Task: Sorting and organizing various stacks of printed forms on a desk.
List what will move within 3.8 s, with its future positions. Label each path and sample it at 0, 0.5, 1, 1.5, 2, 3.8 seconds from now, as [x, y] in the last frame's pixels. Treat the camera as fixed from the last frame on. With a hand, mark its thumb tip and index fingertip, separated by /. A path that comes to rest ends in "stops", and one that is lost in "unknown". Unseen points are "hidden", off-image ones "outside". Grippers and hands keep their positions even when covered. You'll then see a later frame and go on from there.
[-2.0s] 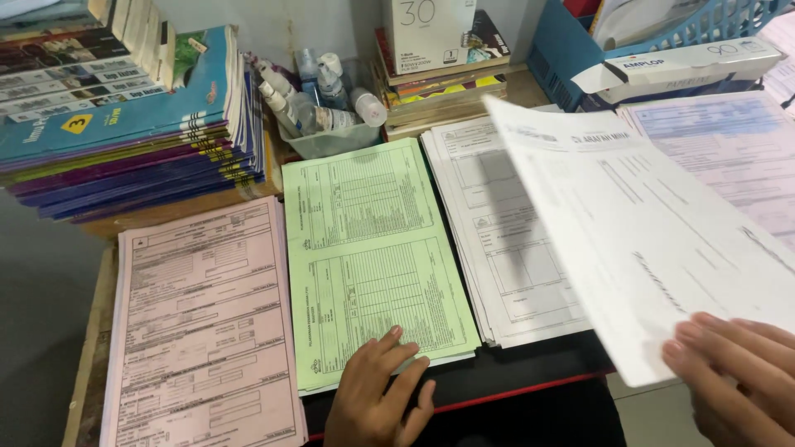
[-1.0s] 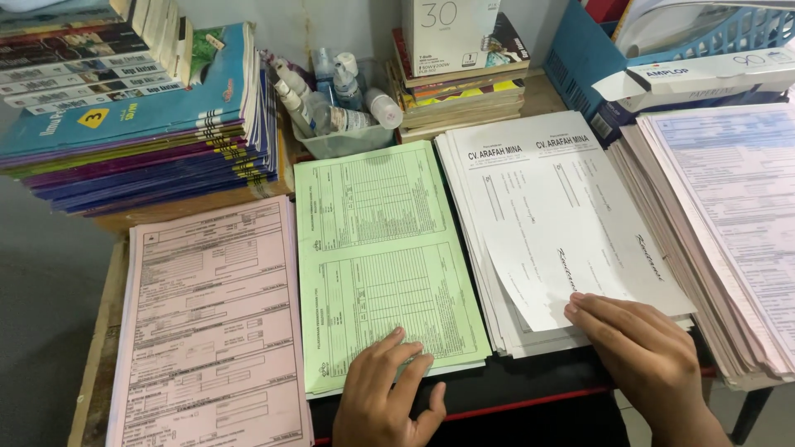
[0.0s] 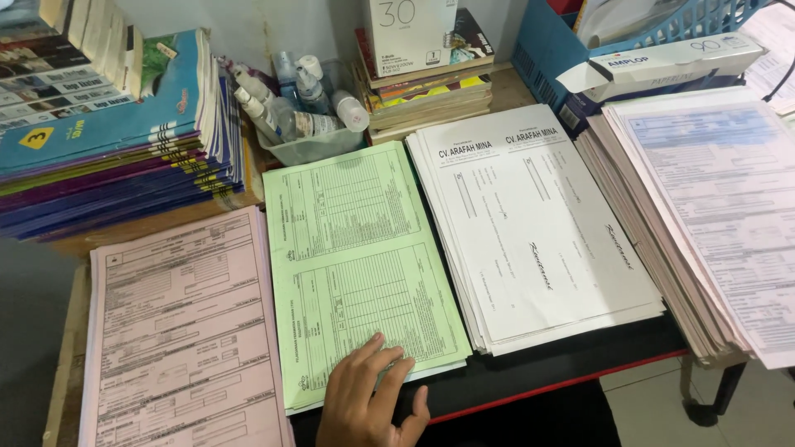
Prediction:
pink form with blue-stained header: [725, 222] [737, 233] [367, 318] [156, 384] [147, 371] [178, 350]
white sheet with paragraph block: hidden [753, 130] [753, 130] hidden hidden [661, 224]
left hand: [423, 386]/[411, 363] [421, 387]/[411, 365] [399, 439]/[384, 402] outside outside outside

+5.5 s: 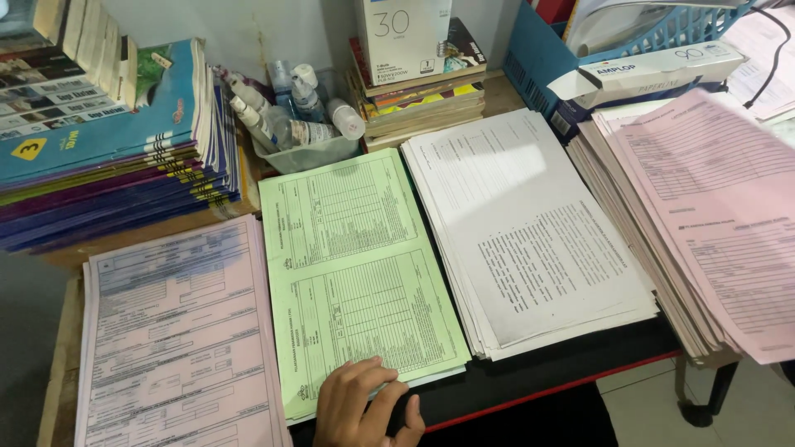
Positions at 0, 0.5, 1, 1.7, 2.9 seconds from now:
pink form with two tables: hidden hidden [709, 224] [324, 314] [151, 388]
left hand: [413, 396]/[406, 388] [412, 394]/[407, 388] [406, 401]/[404, 388] outside outside

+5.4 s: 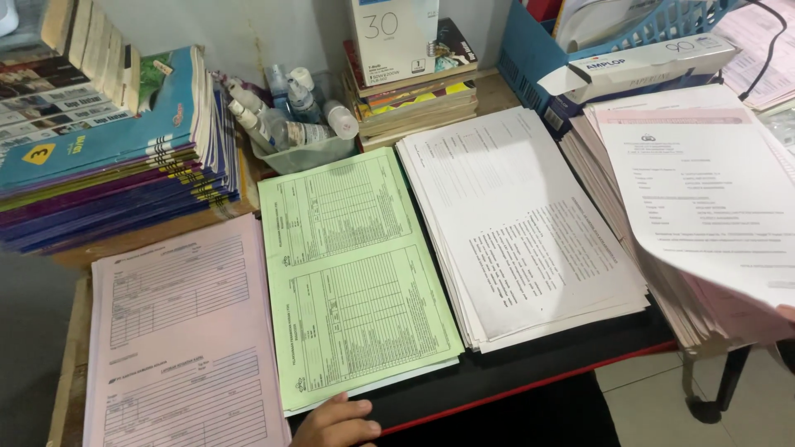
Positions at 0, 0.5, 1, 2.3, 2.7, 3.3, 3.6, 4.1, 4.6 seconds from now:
white letter with crest letterhead: hidden [724, 218] [598, 212] [517, 218] [502, 220] stops
pink landscape form with grids: [727, 304] [727, 304] [727, 304] [727, 304] [635, 303] [490, 300] [426, 299] [271, 362] [160, 377]
left hand: [375, 442]/[378, 437] [407, 401]/[399, 414] [408, 396]/[395, 407] [406, 400]/[392, 407] [409, 400]/[394, 408] [406, 406]/[393, 411] [402, 422]/[412, 419] outside outside

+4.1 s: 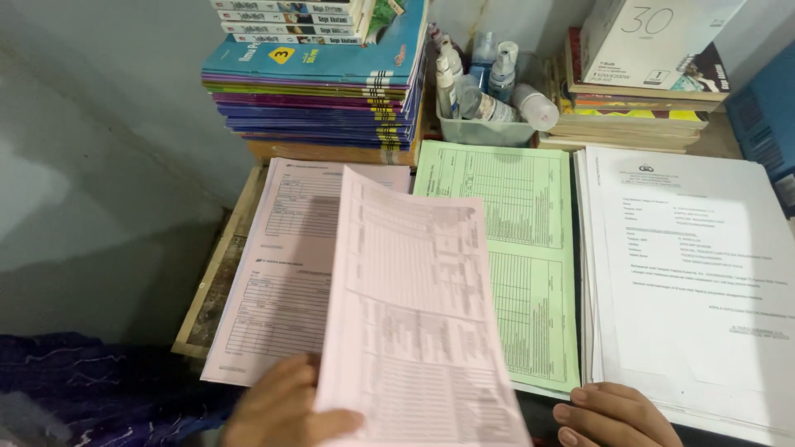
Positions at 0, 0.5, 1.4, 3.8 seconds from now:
pink landscape form with grids: [416, 310] [318, 277] [315, 272] [298, 251]
left hand: [346, 430]/[365, 406] [251, 356]/[238, 344] [267, 405]/[222, 297] [516, 390]/[515, 381]
right hand: [557, 433]/[549, 427] [530, 412]/[528, 411] [534, 415]/[533, 411] unknown

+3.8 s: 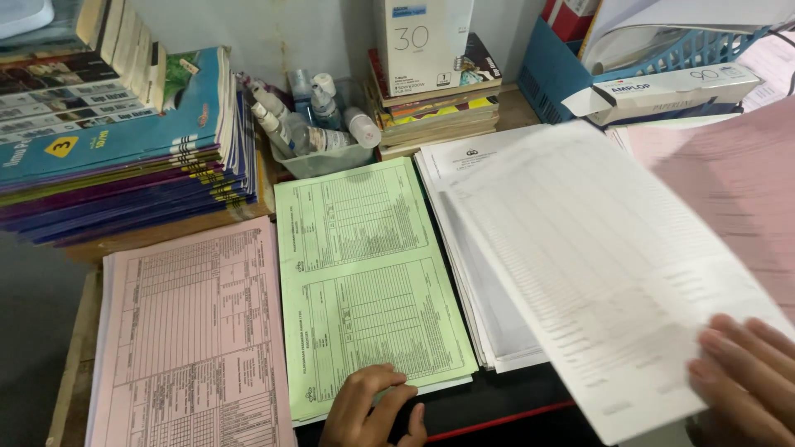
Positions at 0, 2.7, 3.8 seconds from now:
pink form with faint print: [739, 192] [203, 426] [152, 387]
left hand: [417, 398]/[414, 391] outside outside/[220, 428]

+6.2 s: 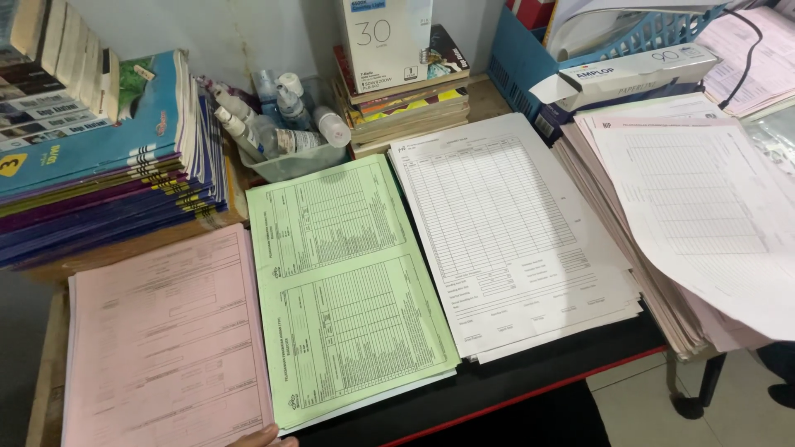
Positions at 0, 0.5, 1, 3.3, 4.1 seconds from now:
white sheet with faint table: hidden hidden [582, 261] [484, 229] [484, 229]
pink checklist form: [727, 325] [727, 325] [727, 325] hidden [397, 305]

